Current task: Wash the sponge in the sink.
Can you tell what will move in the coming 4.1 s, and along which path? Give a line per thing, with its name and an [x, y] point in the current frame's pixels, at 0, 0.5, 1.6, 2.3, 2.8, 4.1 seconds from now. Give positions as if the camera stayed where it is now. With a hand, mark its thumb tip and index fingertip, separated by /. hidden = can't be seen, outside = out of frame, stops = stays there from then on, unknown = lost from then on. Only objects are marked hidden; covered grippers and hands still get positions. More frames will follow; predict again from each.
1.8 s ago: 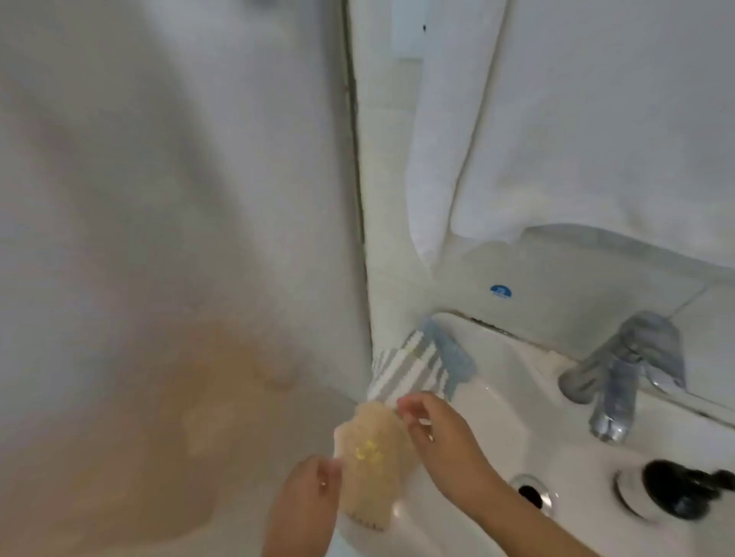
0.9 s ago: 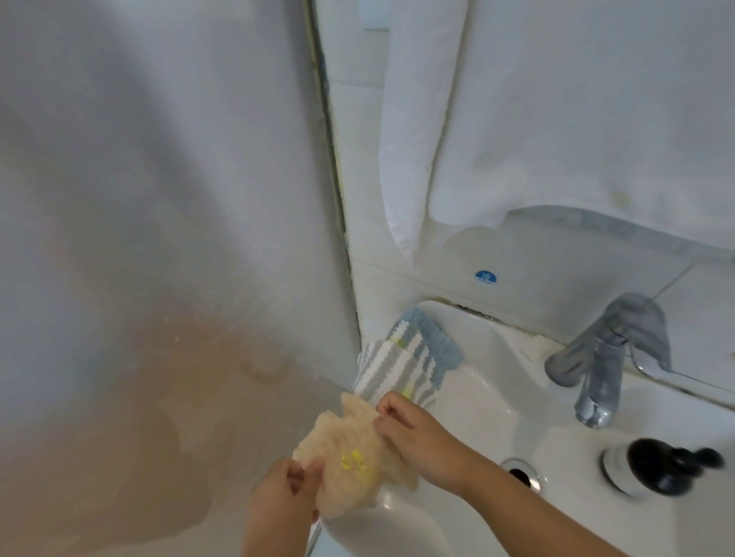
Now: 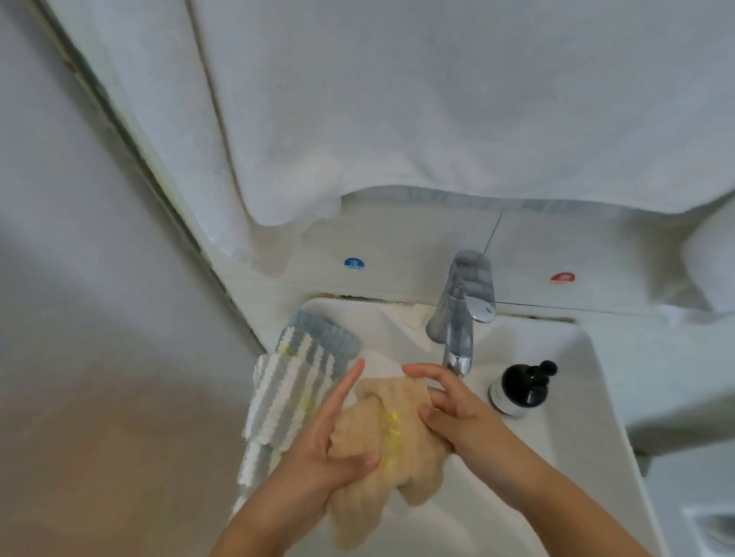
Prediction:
beige sponge cloth: [386, 444] [416, 415] [448, 426] [451, 467] [441, 423] [509, 401]
left hand: [388, 467]/[367, 368] [403, 449]/[414, 371] [432, 455]/[449, 379] [430, 496]/[453, 416] [424, 451]/[441, 372] [502, 434]/[506, 360]
right hand: [418, 406]/[399, 374] [506, 313]/[478, 339] [492, 282]/[467, 308] [487, 283]/[469, 310] [487, 286]/[472, 312] [540, 344]/[520, 339]

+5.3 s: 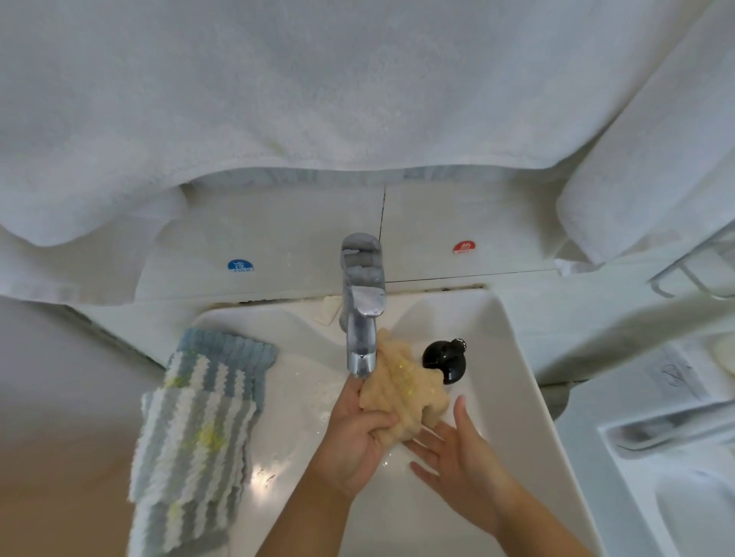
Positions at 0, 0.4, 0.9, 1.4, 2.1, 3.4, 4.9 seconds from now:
beige sponge cloth: [401, 392] [376, 426] [354, 443] [377, 418] [364, 448] [352, 430] [355, 428]
left hand: [404, 422]/[396, 356] [374, 441]/[357, 393] [299, 438]/[327, 455] [346, 413]/[327, 434] [340, 388]/[361, 423] [333, 367]/[354, 394] [334, 364]/[354, 392]
right hand: [452, 399]/[407, 413] [418, 389]/[388, 390] [370, 401]/[350, 412] [397, 370]/[376, 387] [356, 382]/[356, 423] [354, 379]/[345, 422] [357, 380]/[353, 423]

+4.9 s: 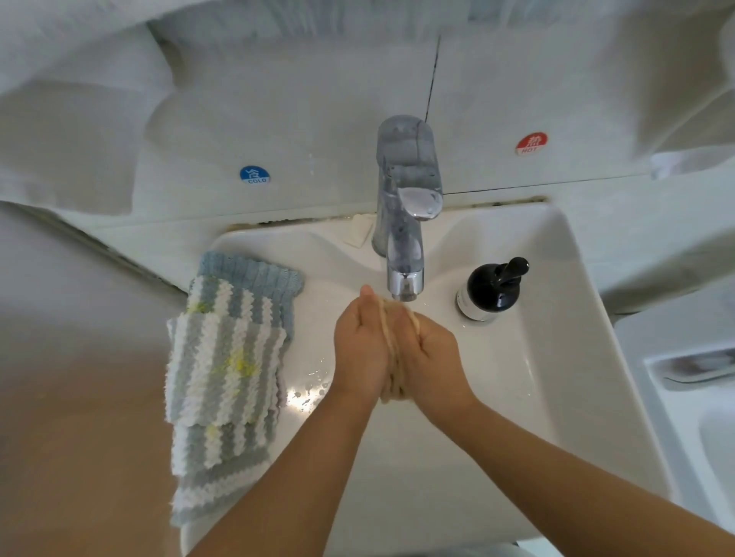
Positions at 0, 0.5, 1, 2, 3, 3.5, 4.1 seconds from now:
beige sponge cloth: [394, 356] [408, 365] [400, 358] [398, 366] [381, 352] [395, 346] [400, 362]
left hand: [369, 288]/[392, 319] [386, 298]/[406, 334] [373, 296]/[396, 332] [377, 303]/[401, 339] [371, 330]/[375, 358] [356, 312]/[371, 308] [375, 286]/[401, 323]
right hand: [396, 306]/[392, 351] [409, 287]/[407, 327] [402, 301]/[402, 345] [404, 297]/[405, 339] [381, 296]/[370, 323] [425, 289]/[407, 321] [404, 299]/[404, 339]

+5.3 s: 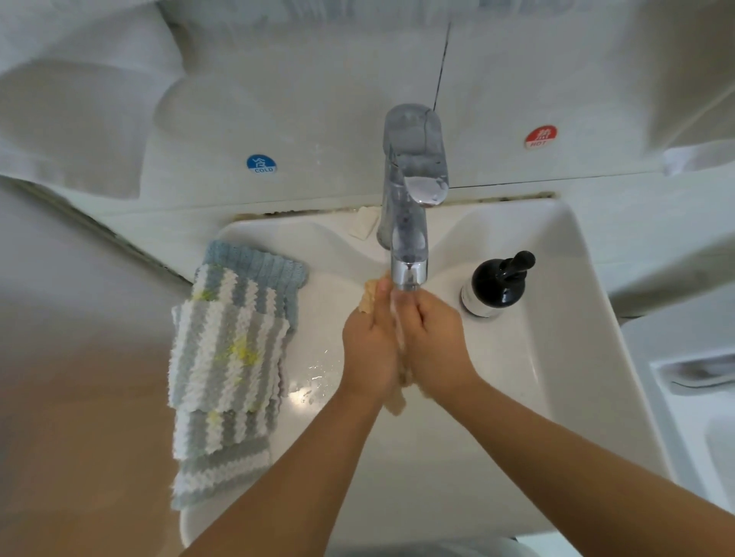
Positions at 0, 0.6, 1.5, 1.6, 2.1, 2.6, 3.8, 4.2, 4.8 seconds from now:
beige sponge cloth: [399, 350] [395, 350] [392, 349] [409, 351] [390, 356] [396, 355] [390, 353] [388, 338] [414, 359]
left hand: [383, 279]/[409, 312] [373, 281]/[403, 312] [372, 275]/[403, 306] [390, 286]/[414, 319] [371, 283]/[402, 313] [373, 281]/[404, 308] [391, 317]/[360, 341] [347, 289]/[355, 313] [397, 286]/[412, 329]
right hand: [398, 290]/[396, 325] [394, 293]/[395, 331] [394, 294]/[395, 331] [406, 278]/[401, 311] [388, 303]/[394, 340] [393, 294]/[395, 331] [393, 312]/[385, 328] [419, 284]/[399, 299] [413, 277]/[410, 318]

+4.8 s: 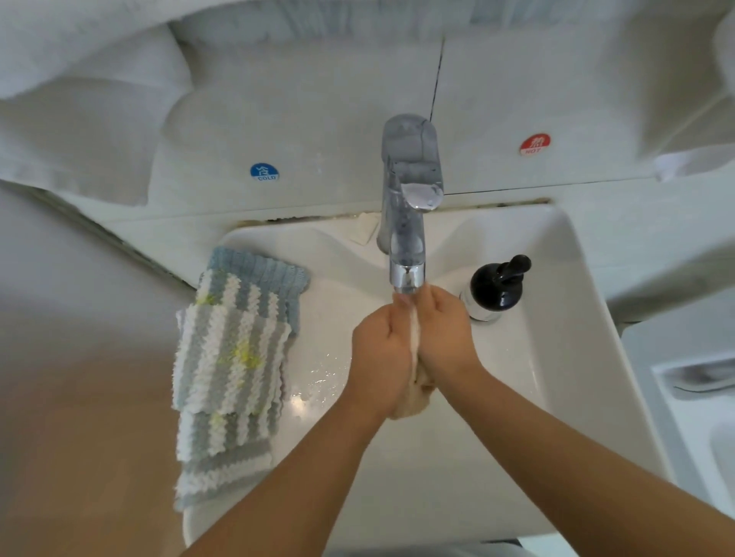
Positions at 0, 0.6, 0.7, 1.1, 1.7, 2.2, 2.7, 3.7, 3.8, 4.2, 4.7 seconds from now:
beige sponge cloth: [413, 362] [410, 360] [395, 350] [399, 352] [397, 349] [405, 360] [413, 362] [390, 335] [381, 339] [385, 364] [403, 332]
left hand: [396, 290]/[412, 332] [396, 290]/[414, 327] [373, 274]/[397, 312] [377, 280]/[401, 318] [369, 281]/[398, 315] [386, 284]/[408, 318] [392, 291]/[418, 321] [363, 264]/[380, 304] [376, 280]/[374, 302] [377, 322]/[377, 314] [365, 313]/[383, 309]
right hand: [412, 281]/[409, 321] [414, 276]/[411, 313] [402, 294]/[396, 332] [399, 293]/[396, 331] [399, 297]/[398, 338] [405, 286]/[405, 323] [410, 283]/[410, 319] [427, 305]/[417, 335] [429, 311]/[410, 308] [367, 310]/[369, 330] [419, 281]/[395, 295]

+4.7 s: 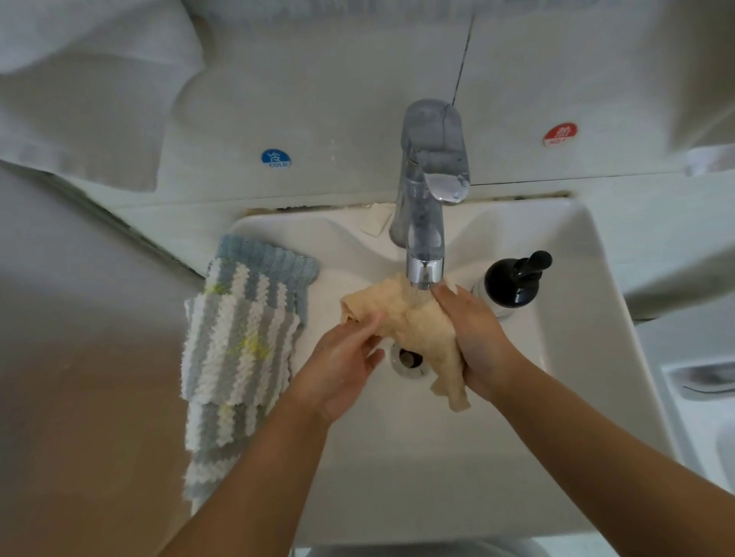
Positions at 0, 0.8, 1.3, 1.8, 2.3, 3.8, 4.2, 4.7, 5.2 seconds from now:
beige sponge cloth: [416, 327] [418, 353] [411, 342] [401, 346] [430, 345] [419, 359] [405, 350] [396, 329] [383, 350]
left hand: [377, 307]/[395, 303] [396, 276]/[415, 313] [390, 276]/[412, 320] [372, 266]/[403, 307] [407, 285]/[435, 316] [397, 281]/[422, 317] [374, 268]/[399, 311] [378, 288]/[381, 296] [397, 298]/[403, 305]
right hand: [434, 275]/[408, 289] [412, 279]/[402, 312] [408, 278]/[406, 313] [407, 299]/[407, 342] [429, 268]/[412, 299] [412, 275]/[398, 302] [407, 295]/[409, 338] [430, 314]/[435, 316] [393, 309]/[412, 329]

